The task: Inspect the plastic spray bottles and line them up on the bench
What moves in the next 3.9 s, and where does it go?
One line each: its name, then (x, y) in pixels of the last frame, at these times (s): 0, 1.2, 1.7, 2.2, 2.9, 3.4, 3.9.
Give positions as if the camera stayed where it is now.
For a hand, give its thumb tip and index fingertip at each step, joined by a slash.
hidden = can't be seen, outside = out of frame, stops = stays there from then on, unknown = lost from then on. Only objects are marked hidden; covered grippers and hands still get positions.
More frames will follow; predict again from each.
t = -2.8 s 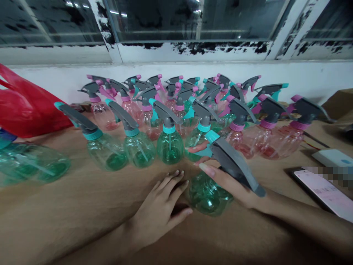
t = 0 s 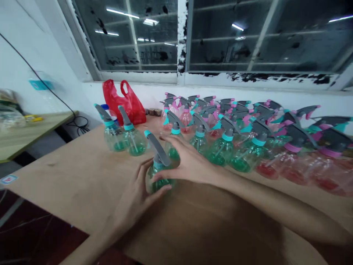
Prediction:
green spray bottle with grey and teal trigger: (160, 173) (152, 141) (153, 137) stops
green spray bottle with grey and teal trigger: (175, 141) (174, 143) (177, 164) (226, 188) (265, 190) hidden hidden
left hand: (166, 183)/(157, 163) (156, 149)/(145, 131) (179, 179)/(167, 154) (237, 210)/(226, 173) (239, 210)/(237, 173) (236, 205)/(232, 178) (236, 204)/(234, 177)
right hand: (155, 178)/(159, 137) (169, 123)/(173, 115) (167, 142)/(170, 129) (259, 214)/(231, 164) (267, 167)/(260, 159) unknown

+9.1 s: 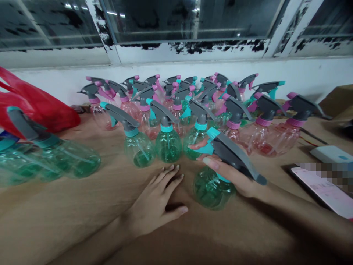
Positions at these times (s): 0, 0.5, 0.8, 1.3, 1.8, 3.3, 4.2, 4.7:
right hand: (204, 162)/(198, 152) (206, 159)/(201, 156) (204, 160)/(201, 156) (203, 161)/(200, 151) (204, 161)/(201, 152) (207, 158)/(204, 156) (203, 159)/(201, 151) (203, 160)/(201, 151)

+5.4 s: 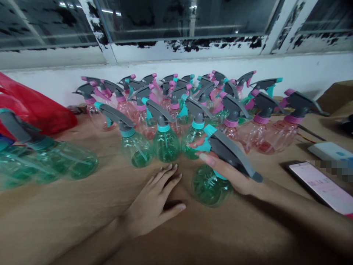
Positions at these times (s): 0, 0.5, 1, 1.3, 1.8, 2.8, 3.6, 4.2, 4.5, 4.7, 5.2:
green spray bottle with grey and teal trigger: (215, 179) (214, 178) (214, 178) (212, 179) (126, 196) (107, 159) (105, 156) (103, 150) stops
green spray bottle with grey and teal trigger: (135, 145) (135, 145) (135, 145) (135, 145) (135, 145) (135, 145) (135, 145) (135, 145) (133, 148) (132, 155) (185, 199)
left hand: (184, 205)/(182, 176) (182, 204)/(181, 176) (182, 205)/(182, 176) (183, 205)/(182, 174) (127, 219)/(111, 186) (74, 174)/(51, 172) (80, 185)/(64, 186) (129, 168)/(117, 152) (138, 152)/(119, 144) (138, 162)/(118, 149) (193, 210)/(170, 189)
right hand: (200, 158)/(199, 153) (201, 159)/(199, 150) (200, 160)/(197, 149) (198, 164)/(194, 151) (49, 204)/(59, 183) (79, 155)/(90, 139) (75, 151)/(91, 128) (110, 203)/(112, 185) (152, 210)/(155, 198) (162, 189)/(165, 180) (167, 207)/(167, 145)

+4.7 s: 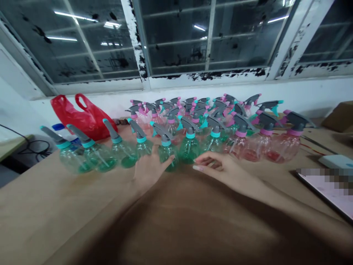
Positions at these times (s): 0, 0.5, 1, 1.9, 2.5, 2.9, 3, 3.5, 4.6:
green spray bottle with grey and teal trigger: (167, 152) (210, 180) (234, 176) (234, 172) stops
left hand: (172, 157)/(157, 148) (216, 190)/(196, 177) (229, 191)/(216, 171) (207, 194)/(208, 178) stops
right hand: (197, 168)/(196, 166) (202, 177)/(198, 142) (224, 159)/(218, 147) (223, 161)/(218, 149) (225, 165)/(217, 150) (225, 160)/(221, 159) (226, 159)/(226, 163) (225, 160)/(217, 147) (225, 160)/(217, 147)

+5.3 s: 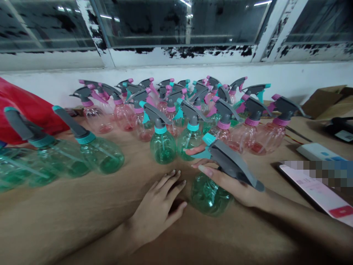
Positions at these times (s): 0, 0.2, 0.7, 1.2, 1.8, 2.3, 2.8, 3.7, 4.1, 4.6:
right hand: (200, 170)/(190, 149) (200, 170)/(190, 152) (200, 170)/(191, 152) (204, 174)/(196, 158) (205, 161)/(196, 150) (205, 159)/(198, 162) (205, 159)/(203, 160) (206, 160)/(197, 142) (208, 159)/(205, 160) (202, 164)/(197, 152)

